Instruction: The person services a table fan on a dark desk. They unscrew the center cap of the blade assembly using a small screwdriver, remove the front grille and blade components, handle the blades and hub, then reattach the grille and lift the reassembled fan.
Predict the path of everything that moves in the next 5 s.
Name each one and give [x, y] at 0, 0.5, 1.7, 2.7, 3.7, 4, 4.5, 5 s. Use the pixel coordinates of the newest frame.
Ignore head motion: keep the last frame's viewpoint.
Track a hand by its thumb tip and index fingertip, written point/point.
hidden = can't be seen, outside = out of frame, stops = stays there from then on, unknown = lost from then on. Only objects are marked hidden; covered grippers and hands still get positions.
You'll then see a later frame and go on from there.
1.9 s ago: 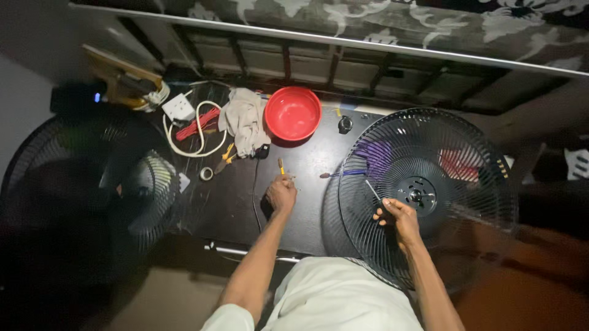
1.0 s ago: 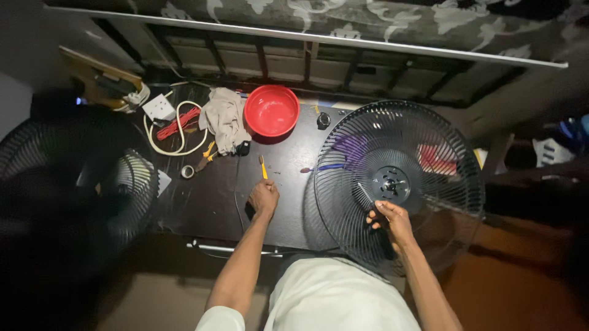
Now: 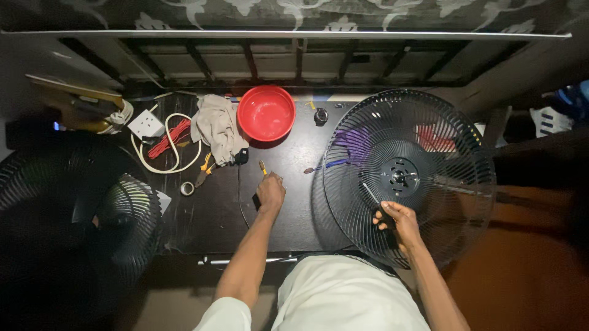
small screwdriver with dark handle: [380, 205] [390, 199] [432, 204] [425, 199] [430, 199] [431, 198] [429, 200] [421, 200]
tiny metal screw: [279, 177] [308, 196] [361, 199] [379, 194] [392, 200] [395, 203] [395, 207] [379, 198]
left hand: [281, 179]/[278, 179] [308, 196]/[304, 195] [362, 202]/[356, 195] [377, 197]/[374, 192] [389, 201]/[388, 196] [391, 205]/[390, 201] [392, 207]/[392, 205] [376, 200]/[376, 196]
right hand: [384, 203]/[377, 207] [396, 200]/[391, 196] [441, 204]/[432, 205] [430, 197]/[424, 195] [436, 196]/[430, 195] [435, 191]/[430, 191] [432, 196]/[433, 191] [423, 197]/[424, 194]

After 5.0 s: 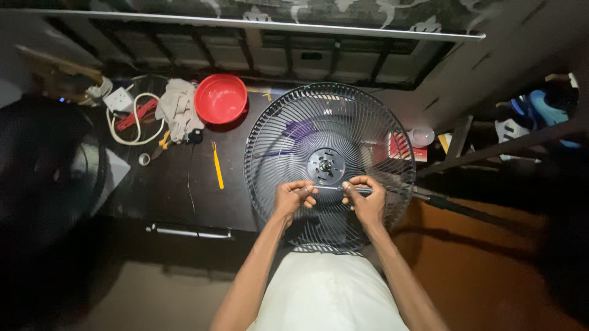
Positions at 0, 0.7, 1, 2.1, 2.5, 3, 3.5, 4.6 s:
small screwdriver with dark handle: [344, 188] [341, 176] [329, 170] [321, 163] [317, 164] [315, 158] [317, 154] [310, 156]
tiny metal screw: [314, 186] [317, 172] hidden hidden hidden hidden hidden hidden
left hand: [310, 187]/[313, 184] [305, 180]/[301, 161] [305, 197]/[306, 161] [304, 197]/[310, 163] [305, 196]/[309, 161] [307, 194]/[309, 160] [312, 200]/[307, 156] [312, 198]/[304, 154]
right hand: [345, 186]/[349, 183] [338, 178]/[347, 169] [327, 173]/[332, 161] [319, 165]/[325, 155] [319, 170]/[316, 156] [312, 154]/[318, 139] [315, 153]/[312, 132] [309, 148]/[312, 126]

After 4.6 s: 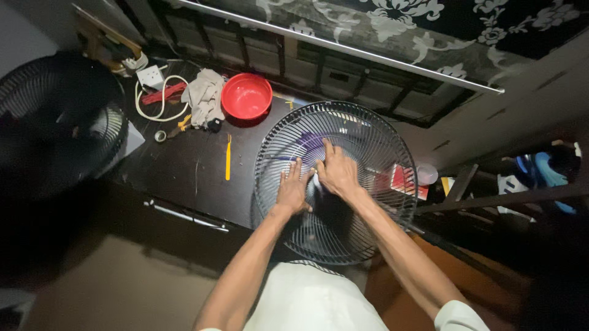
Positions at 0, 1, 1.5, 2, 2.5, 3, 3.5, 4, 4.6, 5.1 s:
small screwdriver with dark handle: [318, 170] [324, 179] [320, 180] [326, 165] [336, 162] stops
left hand: [310, 211]/[312, 168] [308, 216]/[316, 179] [306, 223]/[315, 180] [314, 210]/[323, 166] [317, 202]/[327, 159] stops
right hand: [319, 163]/[326, 143] [328, 171]/[339, 160] [322, 173]/[333, 166] [326, 164]/[336, 155] [339, 154]/[347, 146] [340, 157]/[349, 151] [338, 155]/[351, 143] [339, 159]/[351, 148] stops

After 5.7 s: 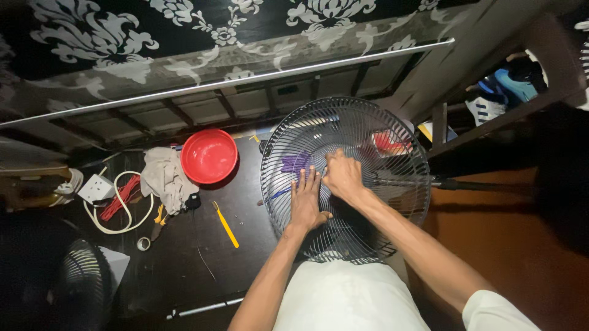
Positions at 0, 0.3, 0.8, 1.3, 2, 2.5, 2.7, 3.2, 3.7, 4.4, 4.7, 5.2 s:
small screwdriver with dark handle: [326, 173] [325, 172] [325, 170] [305, 172] [309, 186] [322, 198] [325, 196] [341, 197] [344, 196] [356, 193] [366, 193] [368, 194]
tiny metal screw: hidden hidden hidden hidden hidden hidden hidden [231, 206] [254, 213] [321, 200] [332, 199] [333, 197]
left hand: [331, 217]/[316, 172] [330, 217]/[317, 172] [329, 216]/[314, 176] [261, 196]/[258, 193] [228, 207]/[223, 210] [232, 208]/[231, 211] [234, 210]/[230, 209] [239, 207]/[236, 207] [253, 210]/[251, 215] [317, 202]/[317, 196] [329, 201]/[330, 195] [328, 197]/[331, 193]
right hand: [329, 173]/[329, 162] [327, 165]/[331, 157] [326, 164]/[333, 158] [316, 168]/[311, 171] [320, 187]/[314, 187] [332, 199]/[326, 199] [334, 195]/[328, 195] [353, 197]/[346, 198] [354, 192]/[348, 194] [363, 189]/[359, 190] [372, 190]/[369, 190] [374, 191]/[370, 193]

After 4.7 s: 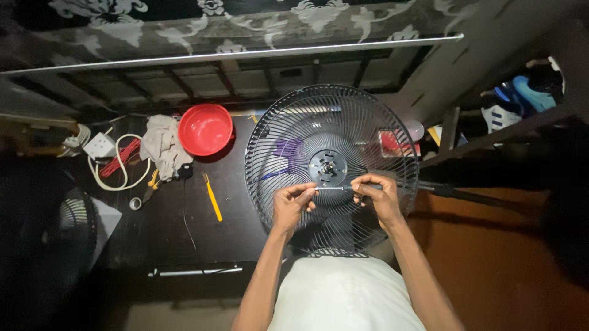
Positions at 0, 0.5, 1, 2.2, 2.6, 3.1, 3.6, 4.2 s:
small screwdriver with dark handle: [350, 188] [351, 189] [346, 189] [365, 183] [356, 183] [367, 154] [351, 146] [347, 140]
tiny metal screw: [316, 188] [317, 187] [314, 189] [333, 195] [328, 195] [334, 160] hidden hidden
left hand: [312, 191]/[315, 185] [312, 187]/[316, 183] [311, 191]/[313, 184] [331, 200]/[332, 194] [327, 197]/[328, 192] [326, 179]/[320, 161] [333, 184]/[327, 157] [332, 183]/[327, 154]
right hand: [356, 185]/[353, 185] [357, 187]/[354, 188] [351, 187]/[348, 186] [365, 183]/[367, 170] [355, 185]/[358, 171] [367, 155]/[373, 143] [347, 148]/[349, 136] [344, 144]/[345, 132]

